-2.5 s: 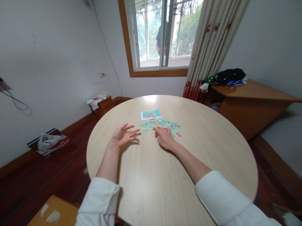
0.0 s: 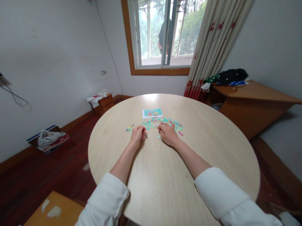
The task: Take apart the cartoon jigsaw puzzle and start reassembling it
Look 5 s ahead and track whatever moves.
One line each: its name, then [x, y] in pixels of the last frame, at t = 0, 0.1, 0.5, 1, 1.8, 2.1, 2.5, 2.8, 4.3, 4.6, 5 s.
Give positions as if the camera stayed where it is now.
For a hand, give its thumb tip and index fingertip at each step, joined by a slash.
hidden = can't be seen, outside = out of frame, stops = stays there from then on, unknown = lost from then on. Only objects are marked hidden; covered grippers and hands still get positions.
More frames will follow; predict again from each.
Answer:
yellow patterned puzzle piece: [158, 128] [157, 129] [148, 133] [146, 136] hidden hidden hidden hidden hidden hidden hidden
left hand: [145, 126]/[145, 129] [145, 127]/[146, 130] [145, 130]/[147, 133] [142, 132]/[144, 134] [142, 133]/[139, 129] [138, 132]/[136, 128] [145, 131]/[144, 127] [148, 131]/[148, 127] [152, 133]/[151, 127] [152, 133]/[152, 128] [149, 130]/[152, 131]
right hand: [162, 130]/[158, 132] [162, 130]/[158, 133] [155, 136]/[151, 138] [153, 134]/[149, 131] [147, 132]/[145, 126] [151, 127]/[152, 127] [150, 127]/[148, 123] [147, 127]/[146, 123] [150, 125]/[148, 128] [149, 125]/[147, 128] [149, 126]/[145, 128]

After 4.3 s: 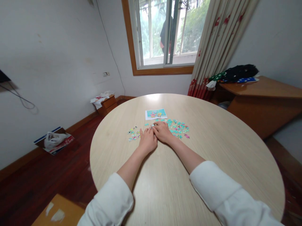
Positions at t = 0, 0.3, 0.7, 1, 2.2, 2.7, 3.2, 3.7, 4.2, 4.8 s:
left hand: [156, 135]/[155, 129] [156, 135]/[156, 130] [153, 132]/[155, 133] [153, 134]/[153, 133] [149, 134]/[150, 134] [150, 135]/[151, 135] [149, 135]/[149, 134] [146, 133]/[147, 135] [149, 134]/[152, 133] [145, 133]/[146, 133]
right hand: [153, 127]/[152, 130] [153, 127]/[151, 130] [152, 128]/[148, 130] [156, 128]/[152, 130] [157, 130]/[152, 129] [165, 123]/[161, 123] [168, 123]/[164, 123] [162, 125]/[158, 126] [155, 132]/[153, 133] [169, 121]/[165, 124]

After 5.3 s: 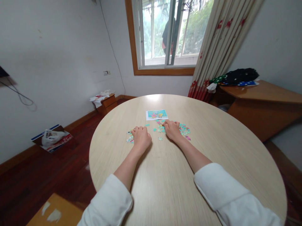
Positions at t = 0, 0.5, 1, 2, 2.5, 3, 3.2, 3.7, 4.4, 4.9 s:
pale pink puzzle piece: hidden hidden hidden [157, 124] [155, 125] [155, 129] hidden hidden hidden hidden
left hand: [146, 133]/[147, 133] [149, 134]/[152, 135] [148, 134]/[151, 136] [147, 132]/[147, 133] [155, 139]/[158, 138] [153, 137]/[157, 136] [152, 136]/[156, 133] [152, 134]/[154, 135] [150, 134]/[150, 137] [148, 137]/[150, 136]
right hand: [165, 123]/[163, 127] [157, 128]/[157, 133] [158, 129]/[156, 134] [161, 128]/[158, 129] [159, 127]/[156, 130] [159, 127]/[158, 132] [159, 129]/[157, 133] [163, 127]/[159, 131] [188, 134]/[184, 135] [180, 141]/[172, 141]

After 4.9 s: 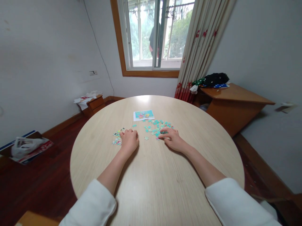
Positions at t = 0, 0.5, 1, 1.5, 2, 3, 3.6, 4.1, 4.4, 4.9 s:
light pink puzzle piece: [158, 138] [157, 139] [155, 140] [136, 138] hidden hidden hidden hidden hidden hidden
teal puzzle piece: hidden hidden hidden hidden hidden [162, 137] [162, 137] [159, 138] [156, 142] [155, 143]
left hand: [135, 137]/[137, 137] [144, 142]/[148, 142] [147, 140]/[149, 139] [153, 147]/[157, 146] [150, 143]/[151, 144] [148, 141]/[152, 144] [149, 142]/[151, 144] [148, 144]/[152, 143] [148, 144]/[155, 140] [149, 145]/[154, 144]
right hand: [165, 139]/[158, 139] [165, 140]/[158, 140] [163, 141]/[157, 141] [166, 134]/[159, 134] [169, 133]/[164, 135] [166, 136]/[160, 138] [164, 138]/[160, 138] [161, 140]/[157, 136] [160, 139]/[154, 132] [174, 133]/[171, 133]

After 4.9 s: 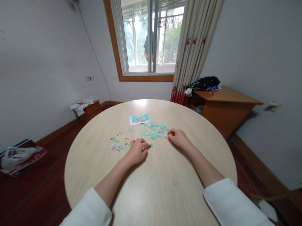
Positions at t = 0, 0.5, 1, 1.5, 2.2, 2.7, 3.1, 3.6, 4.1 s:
pink puzzle piece: [167, 137] [159, 142] [153, 149] [153, 153] stops
teal puzzle piece: hidden hidden hidden hidden [163, 136] [159, 144] [154, 150] stops
left hand: [145, 149]/[151, 147] [147, 148]/[150, 149] [148, 149]/[152, 150] [147, 150]/[151, 153] [149, 151]/[155, 154] [149, 151]/[151, 156] [149, 150]/[152, 153] [150, 152]/[153, 157] [149, 152]/[151, 158]
right hand: [170, 136]/[167, 136] [160, 141]/[161, 144] [154, 148]/[155, 151] [165, 136]/[161, 135] [165, 136]/[161, 137] [162, 141]/[157, 144] [158, 146]/[151, 148] [169, 134]/[165, 135] [168, 136]/[164, 137]

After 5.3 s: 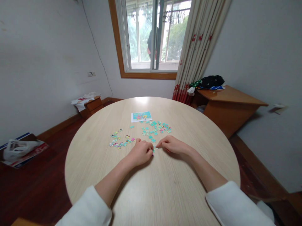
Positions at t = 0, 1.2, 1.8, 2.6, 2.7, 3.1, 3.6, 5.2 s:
teal puzzle piece: [155, 148] [153, 154] [153, 154] hidden hidden hidden hidden hidden
teal and pink puzzle piece: hidden [162, 132] [161, 137] [154, 152] [154, 152] hidden hidden hidden
left hand: [151, 150]/[153, 153] [151, 149]/[151, 157] [150, 149]/[147, 156] [150, 150]/[154, 154] [150, 150]/[154, 154] [150, 150]/[148, 157] stops
right hand: [162, 145]/[156, 150] [167, 136]/[162, 133] [165, 137]/[163, 141] [160, 148]/[154, 153] [160, 146]/[154, 150] [168, 135]/[165, 129] [167, 136]/[161, 134] [172, 135]/[169, 136]

